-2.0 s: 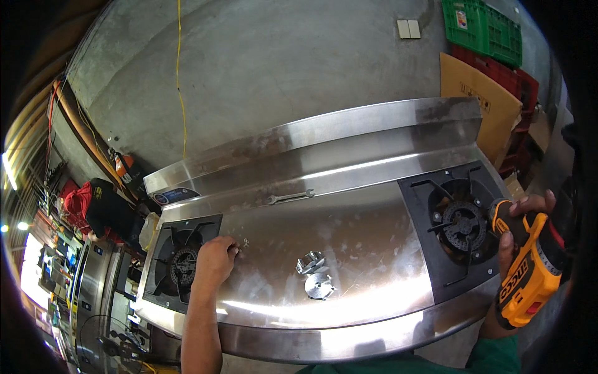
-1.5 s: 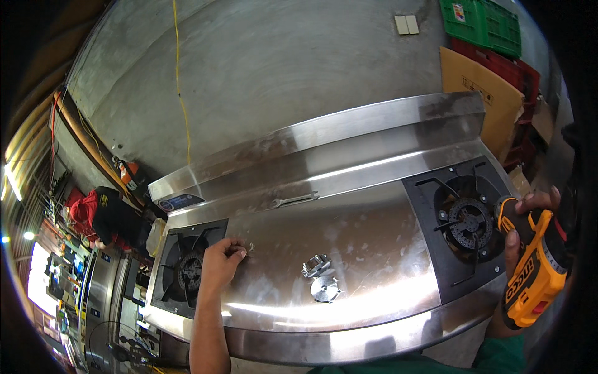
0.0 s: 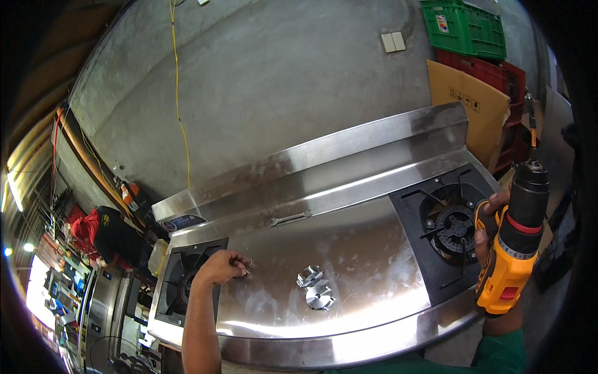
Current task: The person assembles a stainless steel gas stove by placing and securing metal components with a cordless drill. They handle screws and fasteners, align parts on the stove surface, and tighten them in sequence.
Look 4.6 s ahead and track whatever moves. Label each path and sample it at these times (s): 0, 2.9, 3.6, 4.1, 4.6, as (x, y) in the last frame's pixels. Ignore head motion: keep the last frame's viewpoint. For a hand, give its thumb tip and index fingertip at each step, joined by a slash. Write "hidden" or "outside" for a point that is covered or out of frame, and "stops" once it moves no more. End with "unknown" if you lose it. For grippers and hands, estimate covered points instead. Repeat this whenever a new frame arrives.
orange and black cordless drill: (511, 245) hidden (510, 231) (500, 229) (503, 238)

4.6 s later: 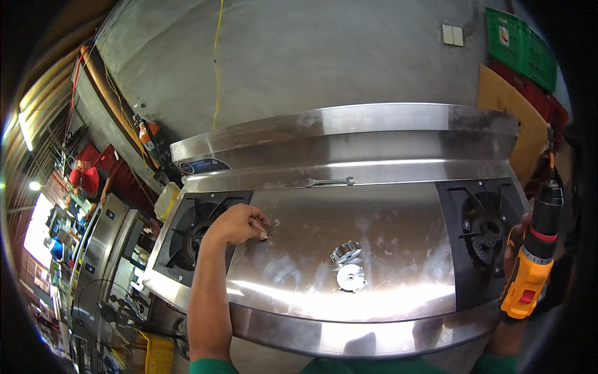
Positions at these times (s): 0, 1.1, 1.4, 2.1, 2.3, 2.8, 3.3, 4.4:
orange and black cordless drill: (533, 262) (478, 267) (465, 263) (463, 266) (463, 266) outside outside outside
small metal screw: (264, 238) (259, 241) (266, 240) (257, 232) (262, 229) (362, 334) (429, 363) (447, 338)
left hand: (262, 237)/(265, 225) (258, 241)/(253, 237) (261, 238)/(257, 233) (257, 226)/(256, 223) (262, 224)/(262, 220) (337, 345)/(335, 335) (420, 366)/(425, 359) (446, 337)/(447, 337)
right hand: (546, 253)/(538, 215) (477, 258)/(490, 229) (462, 262)/(476, 229) (465, 263)/(478, 233) (464, 262)/(479, 230) outside outside outside/(455, 371)

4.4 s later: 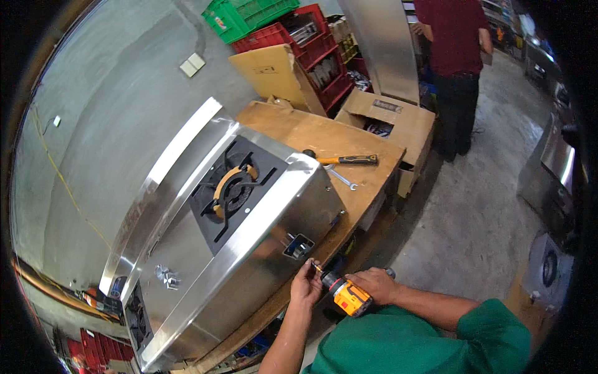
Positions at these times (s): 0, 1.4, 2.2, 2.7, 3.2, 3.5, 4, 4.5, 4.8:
orange and black cordless drill: (348, 294) (338, 286) (336, 286) (347, 260) (216, 258) (216, 248) (189, 267) stops
chrome stove knob: (163, 274) (163, 274) (163, 274) (163, 274) (163, 274) (165, 268) (135, 346) (314, 347) (334, 321)
chrome stove knob: (172, 281) (172, 281) (172, 281) (172, 281) (172, 281) (172, 281) (172, 281) (181, 271) (176, 271)
left hand: (306, 262)/(311, 260) (290, 253)/(301, 253) (295, 252)/(305, 254) (177, 297)/(184, 293) (159, 280)/(156, 275) (177, 264)/(174, 254) (145, 347)/(144, 334) (314, 345)/(320, 346) (335, 321)/(338, 323)
right hand: (358, 293)/(348, 276) (346, 284)/(334, 269) (346, 281)/(334, 269) (340, 262)/(330, 242) (227, 255)/(203, 246) (224, 245)/(200, 237) (182, 285)/(164, 270) (186, 267)/(173, 262) (180, 268)/(167, 264)

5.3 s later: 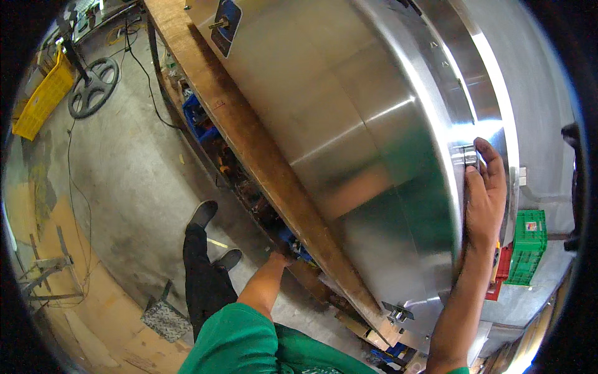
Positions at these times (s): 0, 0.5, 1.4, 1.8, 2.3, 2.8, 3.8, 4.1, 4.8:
chrome stove knob: (469, 157) (463, 168) (465, 175) (461, 173) (497, 104) (492, 98) (486, 103) stops
left hand: (295, 252)/(289, 248) (178, 207)/(174, 202) (436, 65)/(430, 61) (424, 65)/(422, 63) (487, 96)/(481, 90) (482, 95)/(484, 97) (418, 51)/(413, 43) (429, 56)/(422, 48) (473, 97)/(472, 96)
right hand: (470, 171)/(475, 143) (457, 180)/(465, 154) (455, 174)/(465, 160) (450, 175)/(459, 158) (487, 106)/(515, 97) (479, 106)/(516, 91) (473, 106)/(491, 93) (472, 103)/(491, 94) (475, 102)/(505, 101)

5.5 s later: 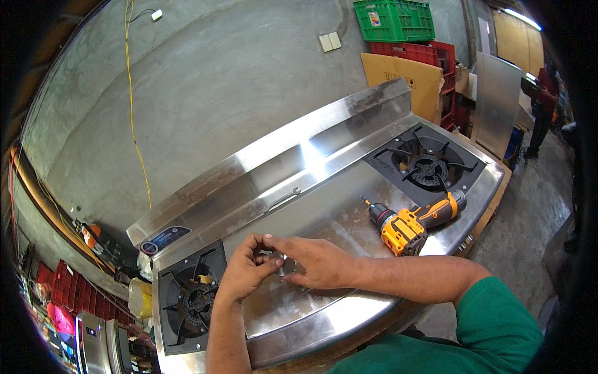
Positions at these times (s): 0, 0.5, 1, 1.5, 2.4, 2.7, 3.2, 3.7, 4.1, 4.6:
orange and black cordless drill: (408, 226) (408, 226) (395, 234) (405, 233) outside outside outside outside outside outside
chrome stove knob: (283, 263) (282, 264) outside outside outside outside outside outside stops
left hand: (280, 260)/(274, 244) (279, 260)/(280, 247) outside/(299, 370) outside outside outside outside outside (252, 373)/outside (254, 373)/(264, 373)
right hand: (286, 279)/(269, 235) (285, 274)/(265, 242) (412, 240)/(393, 206) (435, 241)/(423, 219) outside outside outside outside outside outside

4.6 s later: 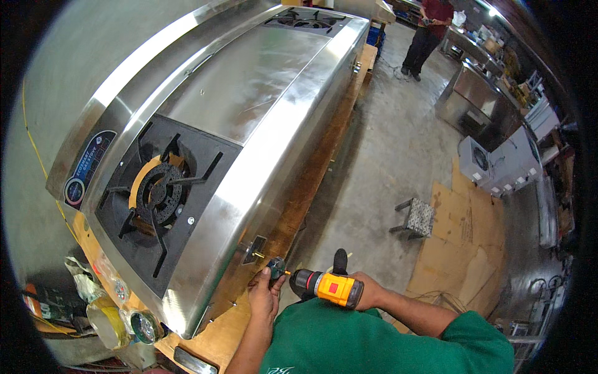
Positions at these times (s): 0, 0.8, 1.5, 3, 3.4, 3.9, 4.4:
orange and black cordless drill: (332, 288) (330, 285) (347, 282) (348, 287) stops
left hand: (262, 269)/(269, 265) (279, 264)/(270, 256) (293, 269)/(290, 263) (294, 268)/(297, 266) (285, 265)/(291, 261) (290, 267)/(293, 265) (291, 268)/(295, 266)
right hand: (335, 306)/(325, 288) (324, 290)/(315, 274) (334, 287)/(326, 271) (337, 283)/(327, 269) (334, 283)/(324, 268) (334, 284)/(324, 270) (334, 288)/(325, 273)

